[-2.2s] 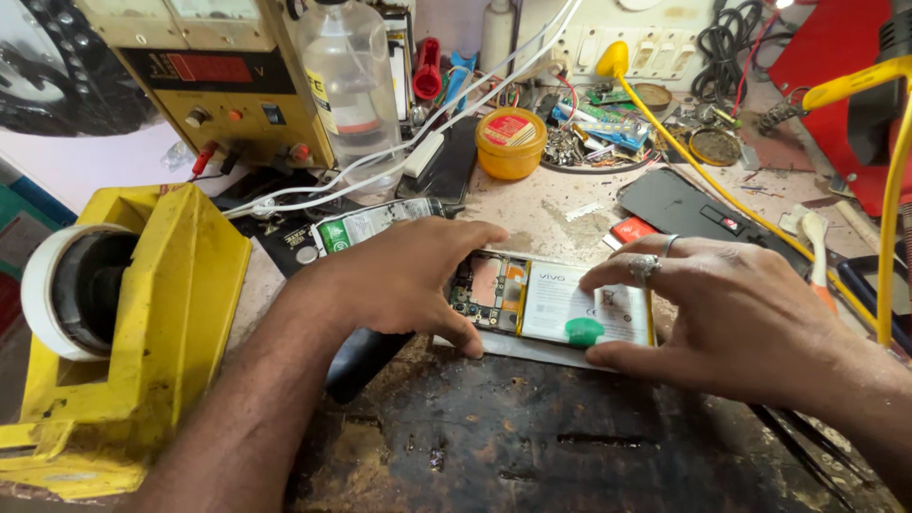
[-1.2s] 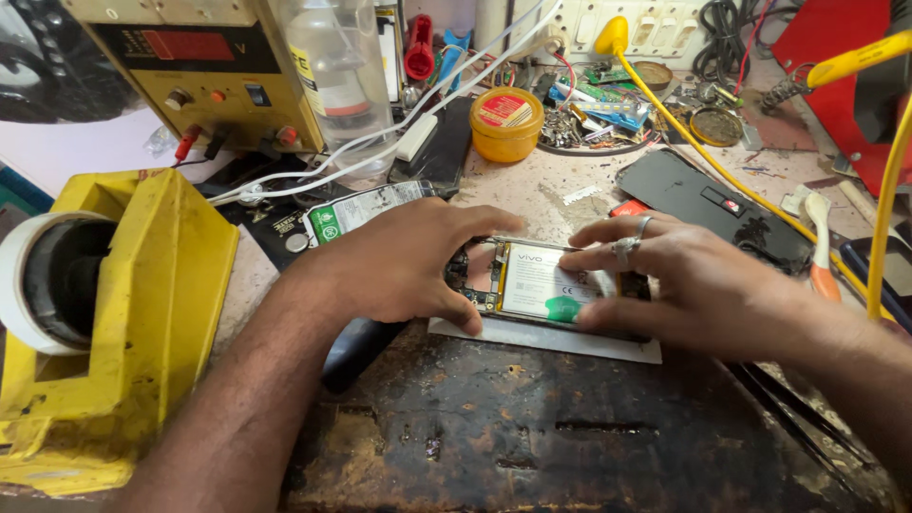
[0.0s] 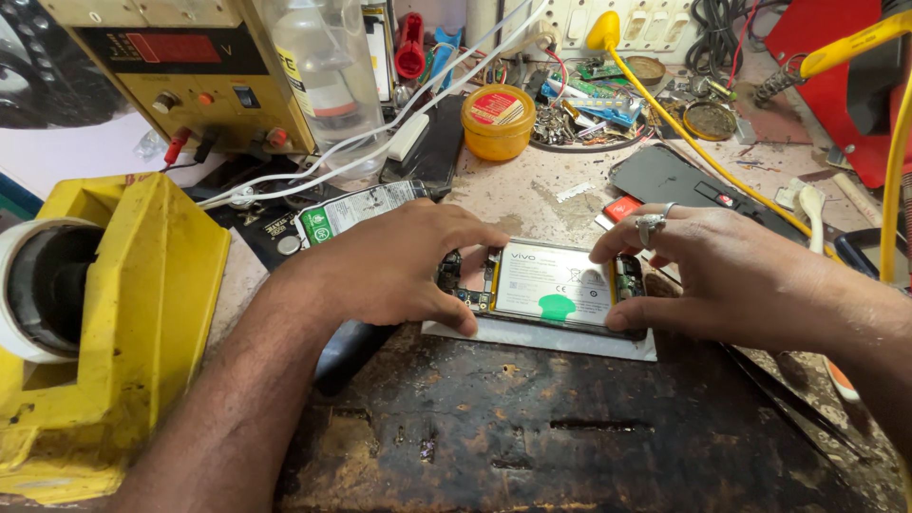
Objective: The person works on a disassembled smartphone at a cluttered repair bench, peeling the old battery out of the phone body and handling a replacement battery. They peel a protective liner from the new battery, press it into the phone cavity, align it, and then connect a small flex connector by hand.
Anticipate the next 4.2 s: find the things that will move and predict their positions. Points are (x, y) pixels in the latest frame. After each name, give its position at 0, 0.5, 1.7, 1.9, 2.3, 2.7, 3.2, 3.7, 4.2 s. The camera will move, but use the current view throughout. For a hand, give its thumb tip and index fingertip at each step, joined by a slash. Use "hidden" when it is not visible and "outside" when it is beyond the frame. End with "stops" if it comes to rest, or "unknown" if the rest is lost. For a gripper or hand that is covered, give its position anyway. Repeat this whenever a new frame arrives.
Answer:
white Vivo battery with green tab: (554, 285) (554, 285) (519, 291) (496, 296) (490, 301) (481, 308) (488, 305) (502, 303) (518, 305)
opened smartphone body: (540, 285) (535, 284) (503, 292) (480, 297) (470, 303) (466, 310) (473, 306) (483, 307) (496, 307)
left hand: (473, 339)/(508, 234) (467, 338)/(497, 243) (446, 333)/(467, 213) (426, 335)/(444, 217) (413, 343)/(435, 240) (412, 346)/(428, 245) (416, 346)/(424, 259) (418, 355)/(423, 284) (427, 357)/(446, 296)
right hand: (608, 329)/(606, 259) (598, 321)/(596, 245) (512, 279)/(481, 252) (474, 284)/(443, 262) (477, 289)/(437, 270) (469, 303)/(429, 275) (521, 299)/(444, 278) (492, 280)/(454, 255) (518, 293)/(476, 262)

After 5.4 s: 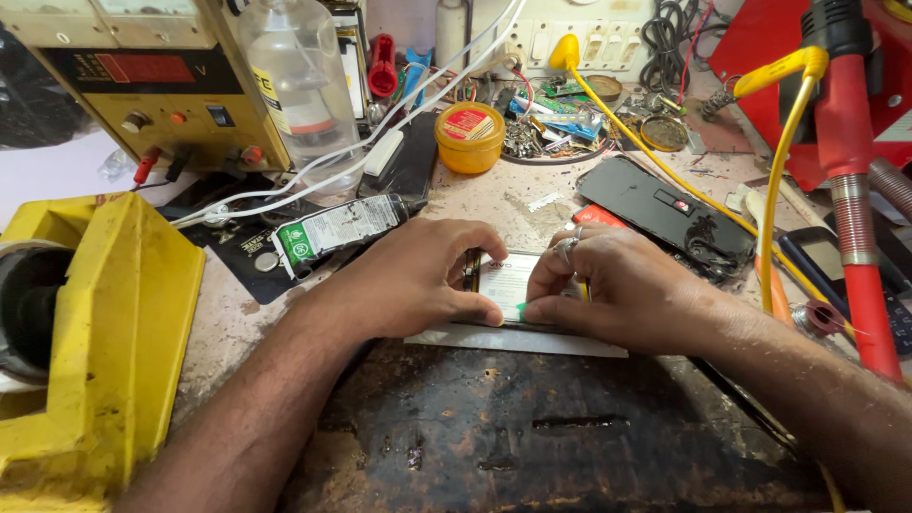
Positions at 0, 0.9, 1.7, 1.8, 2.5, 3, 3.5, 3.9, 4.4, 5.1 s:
white Vivo battery with green tab: (519, 288) (526, 287) (535, 283) (534, 284) (534, 276) (530, 279) (530, 287) (559, 275) stops
opened smartphone body: (510, 289) (508, 291) (518, 288) (519, 289) (528, 299) (549, 331) (547, 386) stops
yellow tape dispenser: (83, 349) (83, 349) (83, 349) (83, 349) (83, 349) (83, 349) (83, 349) (83, 349) (148, 353) (139, 356)
left hand: (498, 325)/(493, 263) (510, 347)/(484, 277) (517, 299)/(503, 278) (522, 298)/(505, 277) (542, 321)/(522, 302) (562, 369)/(550, 345) (550, 430)/(531, 404) unknown
right hand: (532, 321)/(538, 303) (523, 305)/(511, 257) (540, 311)/(520, 252) (537, 302)/(522, 250) (572, 336)/(550, 321) (608, 413)/(607, 396) (611, 475)/(606, 456) outside outside outside

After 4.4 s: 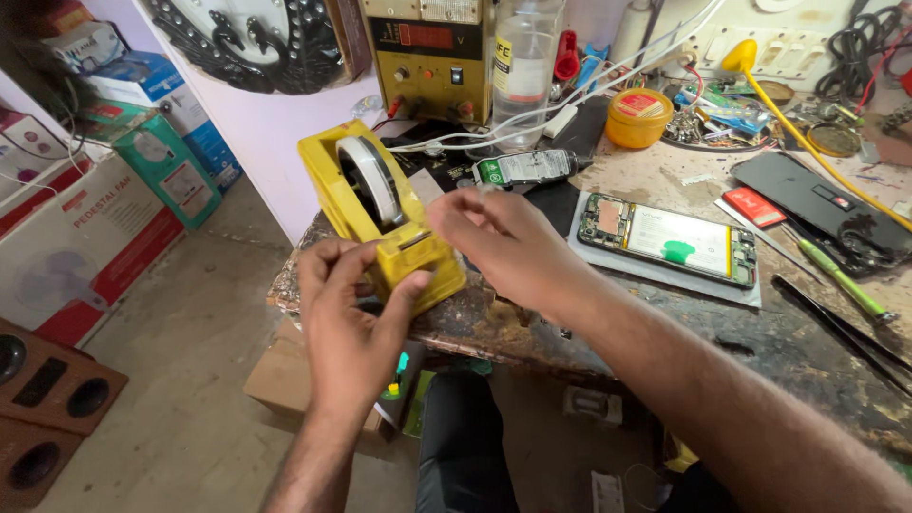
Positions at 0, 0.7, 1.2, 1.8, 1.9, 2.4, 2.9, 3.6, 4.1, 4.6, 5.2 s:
opened smartphone body: (665, 239) (665, 239) (665, 239) (665, 239) (665, 239) (699, 201) (681, 194) (683, 195) (675, 196) stops
small piece of clear tape: hidden hidden (428, 231) (669, 211) (718, 199) (733, 199) (697, 194) (698, 195) (687, 198) stops
left hand: (418, 279)/(379, 249) (438, 274)/(395, 247) (438, 279)/(395, 252) (597, 315)/(571, 263) (661, 286)/(640, 203) (706, 229)/(684, 171) (690, 212)/(675, 164) (688, 210)/(673, 163) (678, 211)/(661, 162) stops
right hand: (440, 220)/(434, 229) (422, 211)/(436, 224) (432, 237)/(451, 260) (691, 221)/(676, 206) (734, 207)/(725, 199) (740, 194)/(715, 169) (708, 187)/(701, 178) (705, 188)/(706, 180) (693, 189)/(695, 180) (687, 189)/(689, 180) (675, 187)/(690, 180)

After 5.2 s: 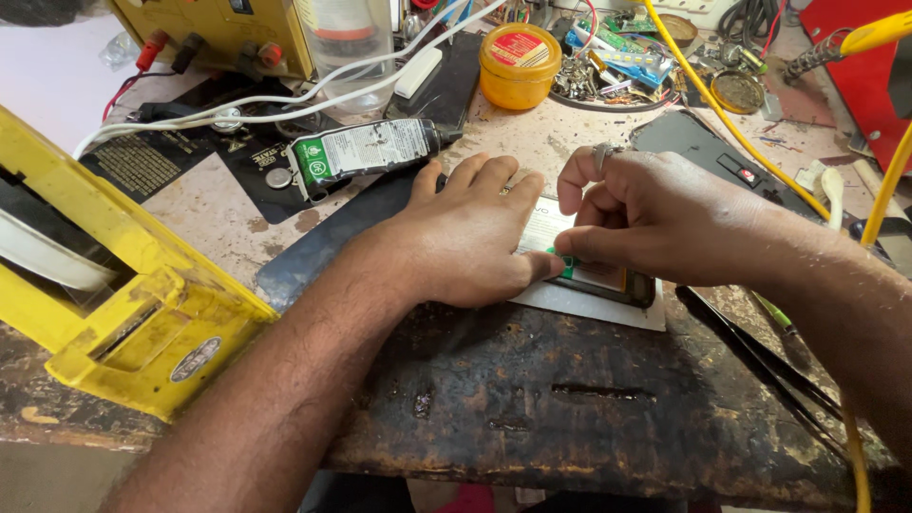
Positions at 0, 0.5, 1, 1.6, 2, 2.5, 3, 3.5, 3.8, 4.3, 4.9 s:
left hand: (551, 271)/(530, 175) (553, 273)/(529, 177) (561, 298)/(535, 180) (552, 299)/(541, 201) (545, 298)/(524, 216) (549, 298)/(532, 215) (550, 298)/(529, 217) (540, 293)/(525, 193) (534, 289)/(523, 185) (546, 262)/(522, 188) (535, 262)/(521, 179)
right hand: (550, 246)/(573, 228) (547, 249)/(559, 211) (556, 252)/(562, 212) (598, 232)/(576, 212) (566, 237)/(551, 224) (591, 244)/(590, 235) (564, 245)/(541, 200) (558, 242)/(573, 235) (563, 245)/(579, 236) (560, 249)/(573, 231) (550, 244)/(563, 158)

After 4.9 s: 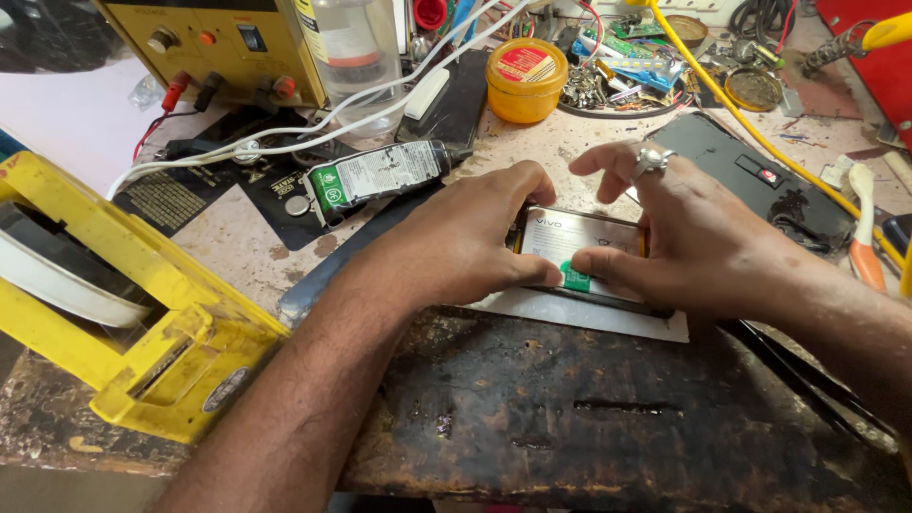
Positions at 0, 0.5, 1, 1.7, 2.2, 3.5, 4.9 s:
opened smartphone body: (566, 252) (574, 258) (577, 261) (572, 259) (576, 262) (579, 265) (590, 269)
left hand: (562, 284)/(543, 199) (574, 274)/(552, 197) (584, 271)/(564, 194) (544, 240)/(558, 173) (568, 262)/(566, 174) (536, 337)/(545, 168) (521, 330)/(535, 246)
right hand: (576, 263)/(584, 175) (584, 258)/(587, 198) (600, 253)/(589, 201) (608, 259)/(581, 211) (617, 270)/(584, 200) (617, 321)/(585, 209) (610, 339)/(587, 219)

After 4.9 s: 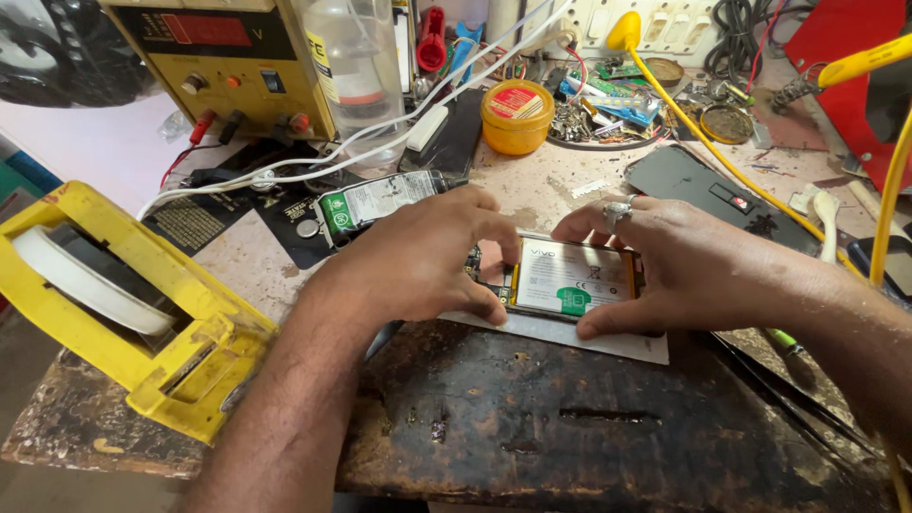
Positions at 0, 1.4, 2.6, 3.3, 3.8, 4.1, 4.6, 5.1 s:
opened smartphone body: (559, 278) (507, 296) (540, 297) (580, 291) stops
small dark metal bracket: (722, 192) (722, 192) (722, 192) (722, 192) (730, 198) (725, 197) (749, 168) (731, 200)
left hand: (497, 330)/(511, 258) (462, 330)/(457, 260) (485, 266)/(476, 229) (563, 348)/(564, 234) (572, 358)/(574, 236) (569, 356)/(574, 236) stops
right hand: (575, 338)/(557, 234) (542, 288)/(487, 292) (558, 286)/(505, 265) (765, 232)/(785, 193) (752, 217)/(752, 193) (744, 213)/(741, 196) (774, 181)/(763, 171) (752, 210)/(744, 192)

